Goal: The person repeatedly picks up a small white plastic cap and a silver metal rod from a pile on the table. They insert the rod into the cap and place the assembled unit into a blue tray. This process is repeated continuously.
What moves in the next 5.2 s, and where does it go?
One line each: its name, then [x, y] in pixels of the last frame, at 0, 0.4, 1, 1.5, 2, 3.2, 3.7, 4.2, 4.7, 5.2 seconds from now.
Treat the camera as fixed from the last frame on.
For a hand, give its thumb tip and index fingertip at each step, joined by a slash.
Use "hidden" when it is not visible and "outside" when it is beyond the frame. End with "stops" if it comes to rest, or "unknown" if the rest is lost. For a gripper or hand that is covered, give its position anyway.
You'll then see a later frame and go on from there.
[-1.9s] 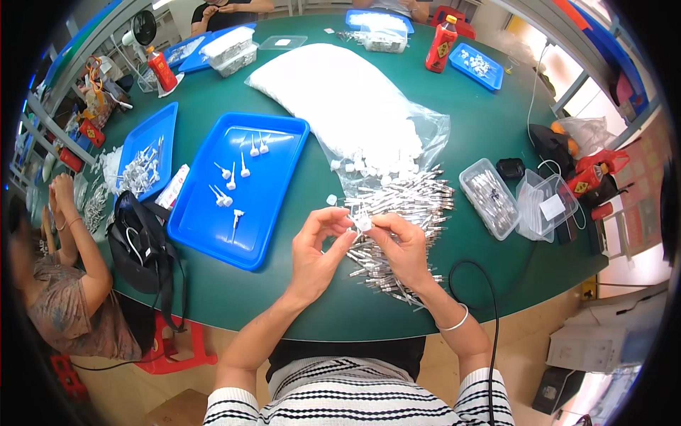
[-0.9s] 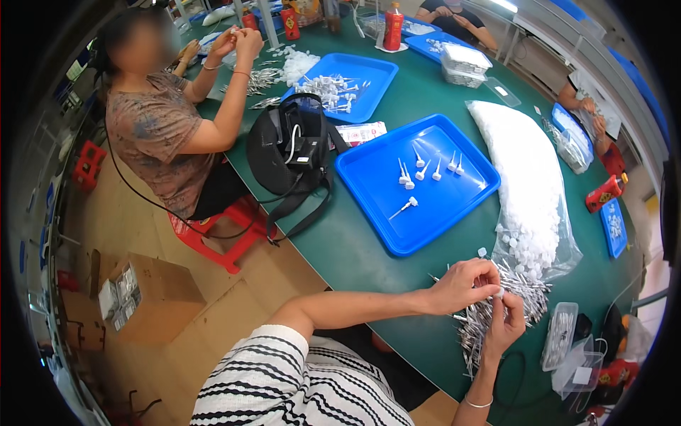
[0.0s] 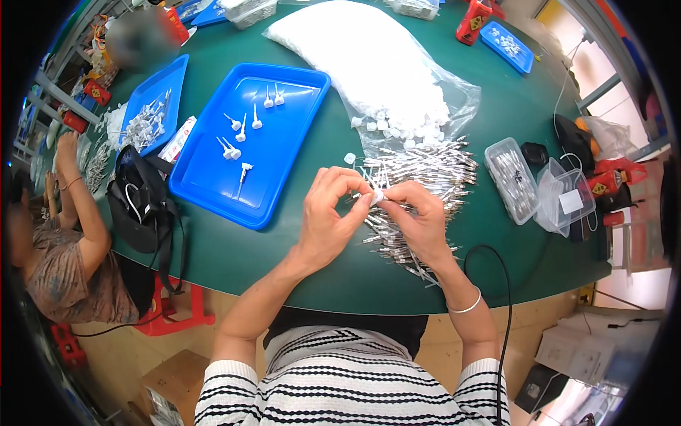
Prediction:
white plastic cap with metal rod: [377, 196] [378, 199] [383, 198] [382, 199] [382, 200] [388, 197] [385, 202] [386, 203] [264, 139] [246, 165]
left hand: [366, 198]/[364, 193] [367, 200]/[369, 196] [370, 198]/[374, 189] [368, 199]/[370, 194] [370, 199]/[366, 197] [363, 191]/[361, 192] [373, 199]/[372, 203] [376, 197]/[380, 204] [266, 147]/[256, 150] [373, 150]/[374, 148]
right hand: [384, 204]/[386, 197] [381, 206]/[383, 197] [384, 206]/[385, 199] [384, 208]/[384, 199] [387, 205]/[387, 197] [388, 205]/[394, 199] [388, 207]/[395, 201] [388, 209]/[393, 202] [437, 175]/[445, 155] [453, 165]/[459, 146]

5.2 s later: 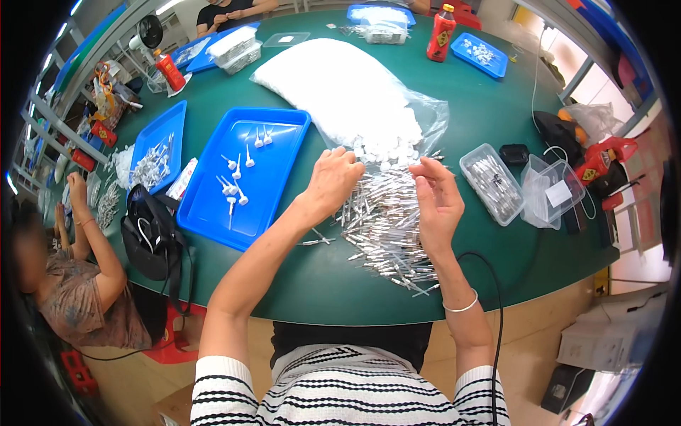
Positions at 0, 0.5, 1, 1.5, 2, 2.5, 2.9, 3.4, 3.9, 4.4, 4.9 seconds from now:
small white plastic cap: [331, 185] [332, 185] [332, 185] [350, 200] [359, 205] [357, 208] [358, 210] stops
silver metal rod: hidden [374, 181] [410, 180] [390, 195] [388, 198] [390, 199] [391, 203] [389, 203] stops
left hand: [355, 176]/[355, 174] [351, 187]/[350, 181] [331, 185]/[332, 175] [343, 198]/[344, 199] [351, 210]/[357, 196] [348, 207]/[358, 197] [347, 206]/[359, 199] [349, 205]/[361, 201] stops
right hand: [420, 179]/[423, 161] [386, 193]/[387, 177] [408, 182]/[401, 178] [385, 197]/[380, 191] [382, 201]/[377, 195] [383, 202]/[382, 199] [380, 206]/[383, 204] [377, 208]/[380, 205] stops

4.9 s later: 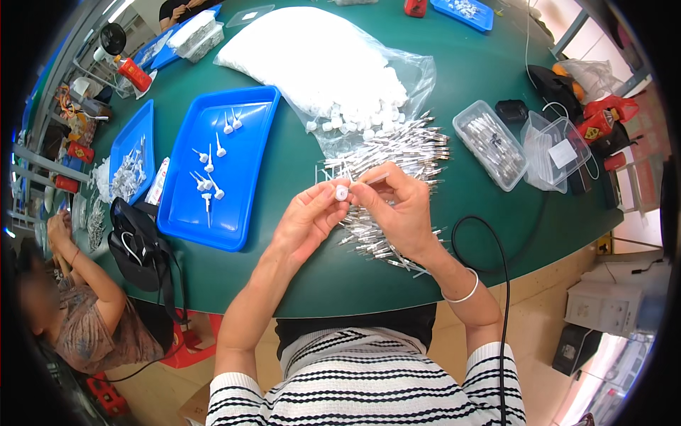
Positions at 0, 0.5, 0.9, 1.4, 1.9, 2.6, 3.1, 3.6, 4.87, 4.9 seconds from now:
silver metal rod: [369, 181] [366, 184] [364, 183] [366, 182] [363, 185] [362, 186] [356, 197] hidden hidden hidden
left hand: [330, 187]/[345, 182] [332, 189]/[345, 183] [333, 190]/[345, 184] [331, 189]/[344, 184] [330, 190]/[342, 185] [331, 191]/[339, 184] [339, 199]/[339, 180] [334, 203]/[336, 188] [342, 212]/[335, 196] [342, 210]/[334, 195]
right hand: [357, 189]/[359, 186] [355, 192]/[360, 186] [356, 190]/[367, 191] [355, 191]/[363, 190] [354, 195]/[362, 192] [350, 194]/[355, 191] [360, 203]/[361, 199] [350, 204]/[359, 204] [348, 206]/[344, 203] [349, 205]/[344, 202]

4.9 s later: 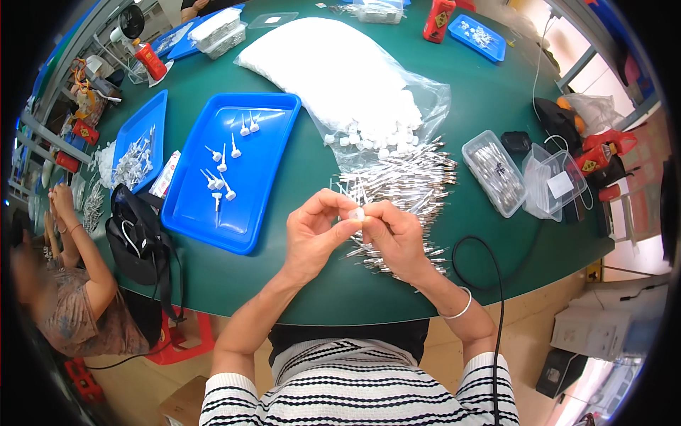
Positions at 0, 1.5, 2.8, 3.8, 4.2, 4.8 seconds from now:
left hand: [357, 223]/[351, 208] [352, 220]/[354, 200] [342, 210]/[335, 209] [341, 206]/[341, 213] [343, 216]/[336, 212] [342, 215]/[344, 222]

